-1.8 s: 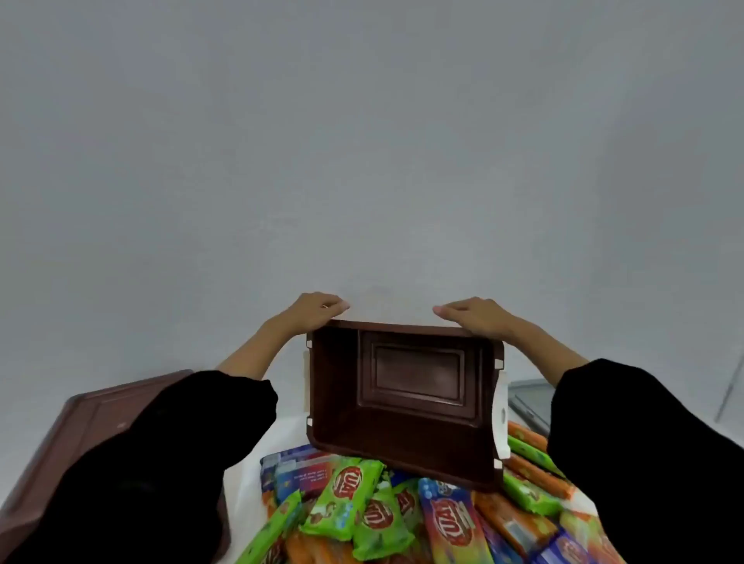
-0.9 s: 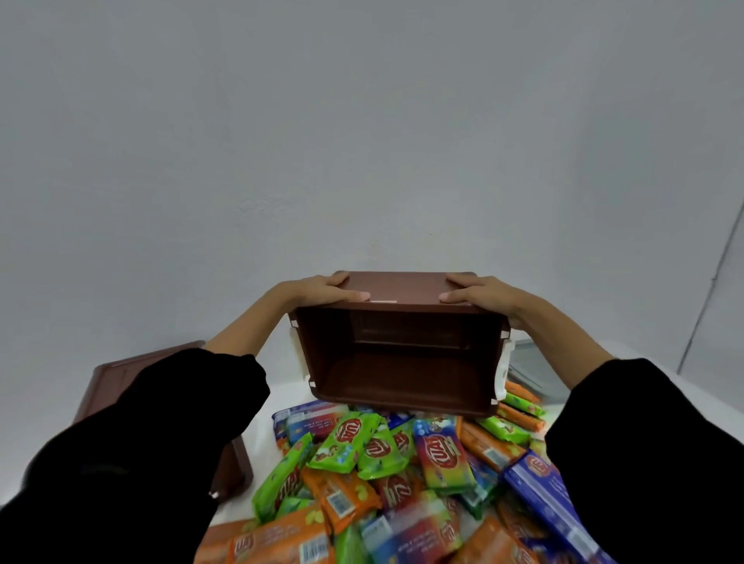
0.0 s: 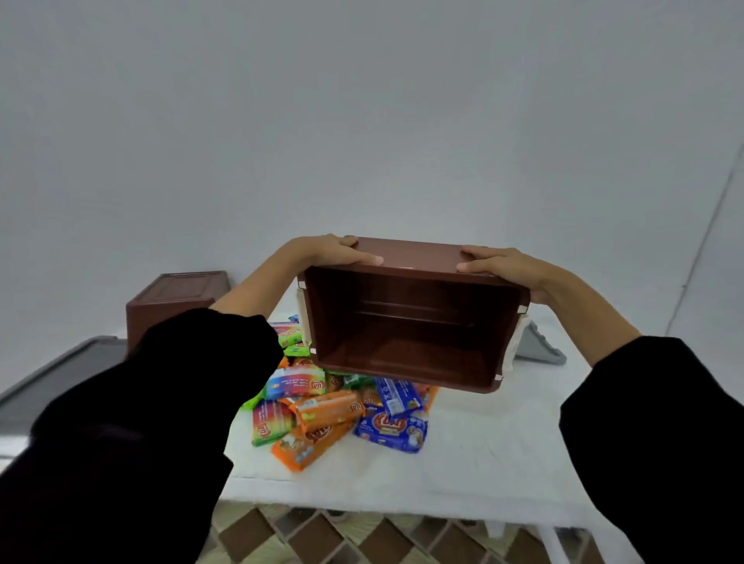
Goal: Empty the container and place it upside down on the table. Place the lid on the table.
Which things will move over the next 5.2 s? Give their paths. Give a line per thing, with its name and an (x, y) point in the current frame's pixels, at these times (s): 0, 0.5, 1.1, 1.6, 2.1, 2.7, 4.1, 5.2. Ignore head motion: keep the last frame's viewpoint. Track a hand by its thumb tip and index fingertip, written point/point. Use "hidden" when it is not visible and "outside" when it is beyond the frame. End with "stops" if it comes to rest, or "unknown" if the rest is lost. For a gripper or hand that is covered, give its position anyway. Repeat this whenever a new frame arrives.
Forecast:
brown plastic container: (416, 315) (469, 350) (511, 386) (514, 401) (516, 382) (518, 397) (499, 417) (499, 417)
gray plastic lid: (541, 345) (541, 345) (541, 345) (541, 345) (541, 345) (541, 345) (541, 345) (473, 354)
left hand: (382, 260)/(358, 238) (453, 294)/(421, 270) (525, 327)/(476, 327) (492, 347)/(462, 315) (490, 377)/(459, 327) (476, 368)/(460, 329) (512, 296)/(499, 283) (479, 320)/(450, 289)
right hand: (456, 267)/(457, 248) (542, 304)/(534, 283) (603, 335)/(586, 325) (653, 357)/(667, 325) (632, 382)/(666, 343) (618, 358)/(617, 340) (587, 321)/(581, 296) (517, 322)/(529, 311)

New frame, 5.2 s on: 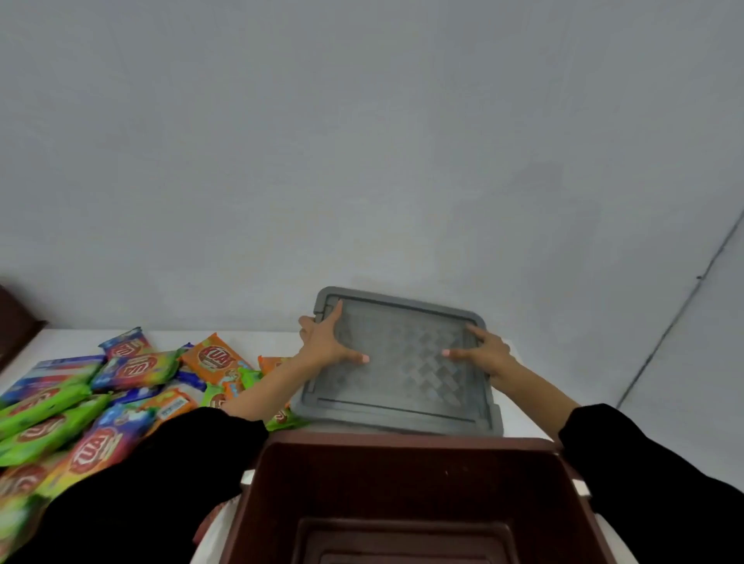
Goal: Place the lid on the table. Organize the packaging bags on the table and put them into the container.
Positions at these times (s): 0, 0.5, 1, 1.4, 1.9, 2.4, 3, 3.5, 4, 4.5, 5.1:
gray plastic lid: (401, 363) (414, 298) (408, 302) (367, 323) (406, 309) stops
blue packet: (126, 558) (126, 558) (126, 558) (126, 558) (126, 558) outside (109, 548) (225, 409) (486, 511) (471, 551) outside
left hand: (371, 356)/(337, 299) (377, 322)/(347, 246) (366, 324)/(346, 261) (259, 327)/(247, 288) outside outside outside (105, 433)/(101, 365) outside/(392, 480) outside/(394, 492) outside/(377, 504)
right hand: (430, 357)/(461, 326) (449, 305)/(486, 252) (449, 311)/(474, 261) (387, 303)/(399, 246) (148, 378)/(144, 312) outside/(61, 554) outside/(73, 504) (211, 444)/(201, 337) (496, 552)/(426, 435) outside/(414, 481) outside/(428, 497)

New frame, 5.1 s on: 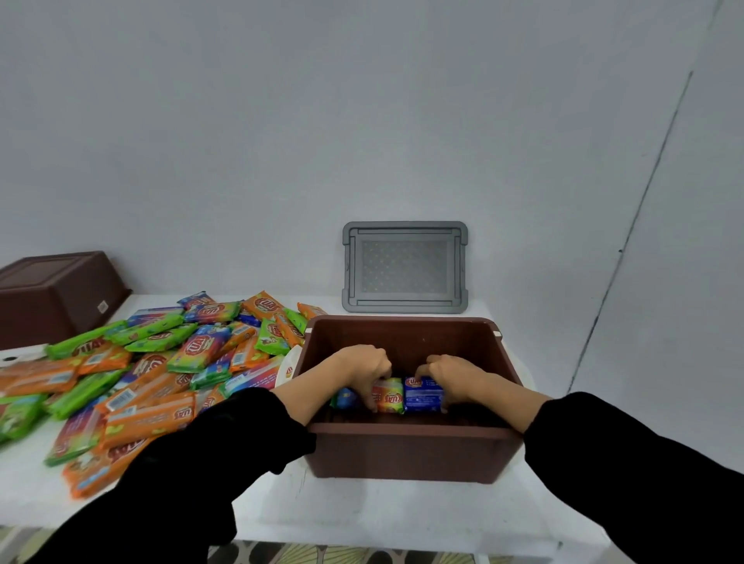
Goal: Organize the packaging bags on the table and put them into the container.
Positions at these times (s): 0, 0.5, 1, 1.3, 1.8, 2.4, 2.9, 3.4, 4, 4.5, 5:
rainbow packet: (370, 395) (357, 403) stops
orange packet: (148, 419) (148, 419) (148, 419) (156, 419) (160, 420) (168, 310) (370, 365) (373, 391) (365, 386) stops
blue packet: (222, 439) (222, 439) (222, 439) (221, 443) (216, 448) (269, 299) (432, 358) (433, 390) (420, 393) stops
orange packet: (145, 392) (145, 392) (145, 392) (145, 392) (145, 392) (145, 392) (145, 392) (145, 392) (145, 392) (145, 392) (168, 384)
left hand: (379, 408)/(381, 376) (385, 386)/(380, 366) (157, 385)/(162, 364) (163, 436)/(166, 392) (175, 432)/(173, 392) (182, 329)/(182, 284) (375, 380)/(388, 342) (377, 404)/(397, 366) (342, 323)/(346, 314) (121, 391)/(119, 373) (175, 394)/(169, 355)
right hand: (440, 407)/(414, 370) (422, 384)/(414, 364) (226, 347)/(222, 333) (205, 454)/(201, 421) (205, 472)/(194, 421) (262, 317)/(250, 267) (443, 382)/(416, 329) (440, 404)/(422, 363) (365, 330)/(366, 317) (220, 382)/(205, 351) (279, 383)/(223, 376)

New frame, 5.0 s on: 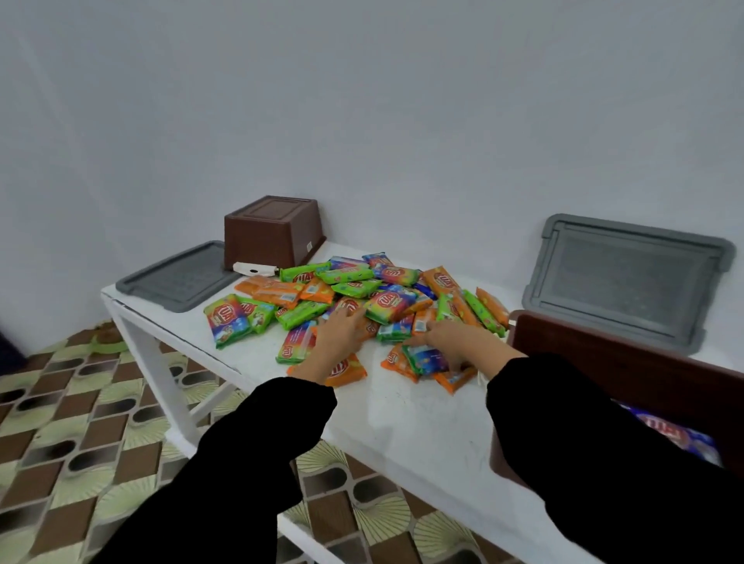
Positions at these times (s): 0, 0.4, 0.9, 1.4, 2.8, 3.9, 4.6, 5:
orange packet: (358, 329) (352, 320) (450, 272) (583, 381) hidden (572, 407) stops
rainbow packet: (436, 357) (429, 350) (547, 289) (708, 423) hidden (662, 439) stops
orange packet: (342, 371) (342, 371) (342, 371) (342, 371) (342, 371) (323, 381) (345, 327) (532, 310)
orange packet: (399, 363) (399, 363) (399, 363) (399, 363) (399, 363) (420, 368) (442, 321) (630, 343)
left hand: (364, 340)/(364, 305) (357, 331)/(361, 300) (448, 294)/(465, 254) (587, 398)/(628, 373) (349, 323)/(352, 314) (332, 396)/(345, 354) (348, 347)/(370, 305) (510, 328)/(546, 287)
right hand: (459, 364)/(406, 339) (435, 368)/(400, 324) (533, 305)/(513, 250) (685, 438)/(642, 365) (403, 329)/(394, 299) (394, 373)/(417, 357) (437, 343)/(420, 288) (638, 370)/(585, 299)

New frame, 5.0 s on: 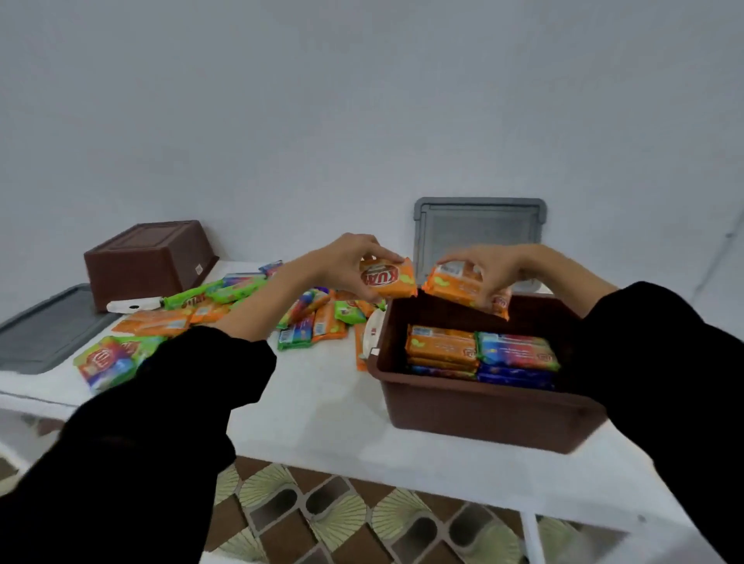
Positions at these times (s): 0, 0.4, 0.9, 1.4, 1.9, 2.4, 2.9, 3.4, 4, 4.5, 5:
orange packet: (385, 278) (446, 336) (446, 337) stops
orange packet: (467, 288) (526, 332) (518, 340) (511, 341) stops
orange packet: (157, 321) (157, 321) (157, 321) (157, 321) (157, 321) (157, 321) (157, 321) (177, 328) (235, 244) (428, 283) (449, 331)
rainbow packet: (285, 307) (285, 307) (285, 307) (285, 307) (285, 307) (285, 307) (282, 313) (289, 315) (326, 263) (504, 290) (517, 333)
left hand: (380, 299)/(402, 258) (445, 349)/(473, 320) (455, 352)/(471, 317) (458, 356)/(469, 315) (387, 277)/(388, 265) (234, 307)/(230, 292) (217, 325)/(198, 299) (164, 343)/(180, 311) (247, 261)/(231, 239) (432, 303)/(436, 270) (452, 354)/(473, 310)
right hand: (478, 309)/(436, 262) (539, 349)/(498, 291) (508, 355)/(491, 318) (506, 363)/(485, 314) (411, 282)/(407, 260) (304, 297)/(294, 274) (285, 331)/(263, 302) (292, 327)/(263, 299) (324, 281)/(310, 242) (498, 308)/(482, 266) (508, 347)/(497, 308)

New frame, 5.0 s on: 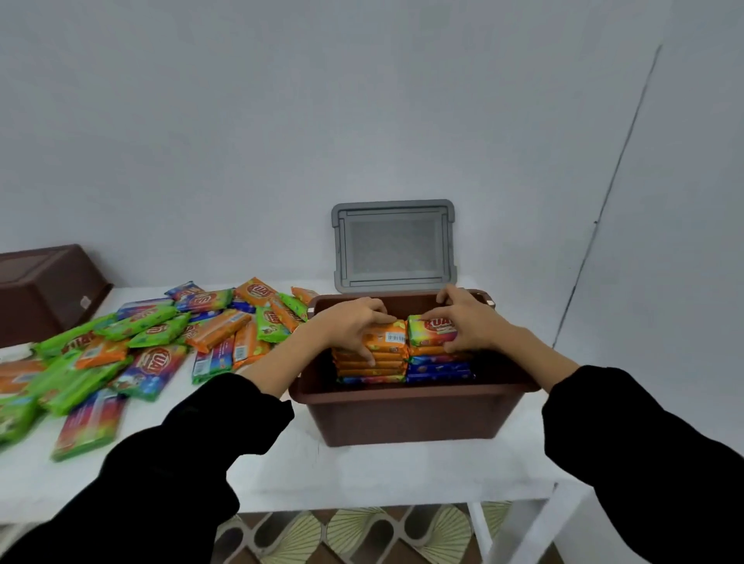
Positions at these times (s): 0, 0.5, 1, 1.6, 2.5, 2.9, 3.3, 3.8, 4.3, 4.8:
green packet: (84, 385) (84, 385) (84, 385) (84, 385) (101, 389) (77, 375) (251, 287) (378, 381) (392, 404) (386, 406)
orange packet: (217, 329) (217, 329) (217, 329) (217, 329) (222, 341) (222, 306) (347, 266) (451, 386) (440, 405) (432, 406)
left hand: (381, 360)/(398, 313) (390, 347)/(400, 311) (325, 299)/(328, 287) (73, 387)/(41, 365) (124, 386)/(83, 386) (109, 379)/(64, 379) (266, 304)/(257, 263) (384, 396)/(394, 348) (389, 391)/(409, 363) (390, 375)/(400, 372)
right hand: (432, 346)/(419, 309) (428, 347)/(417, 309) (363, 306)/(364, 283) (180, 334)/(172, 305) (214, 353)/(195, 326) (215, 324)/(204, 289) (331, 278)/(320, 241) (439, 396)/(411, 354) (431, 388)/(413, 370) (429, 396)/(414, 369)

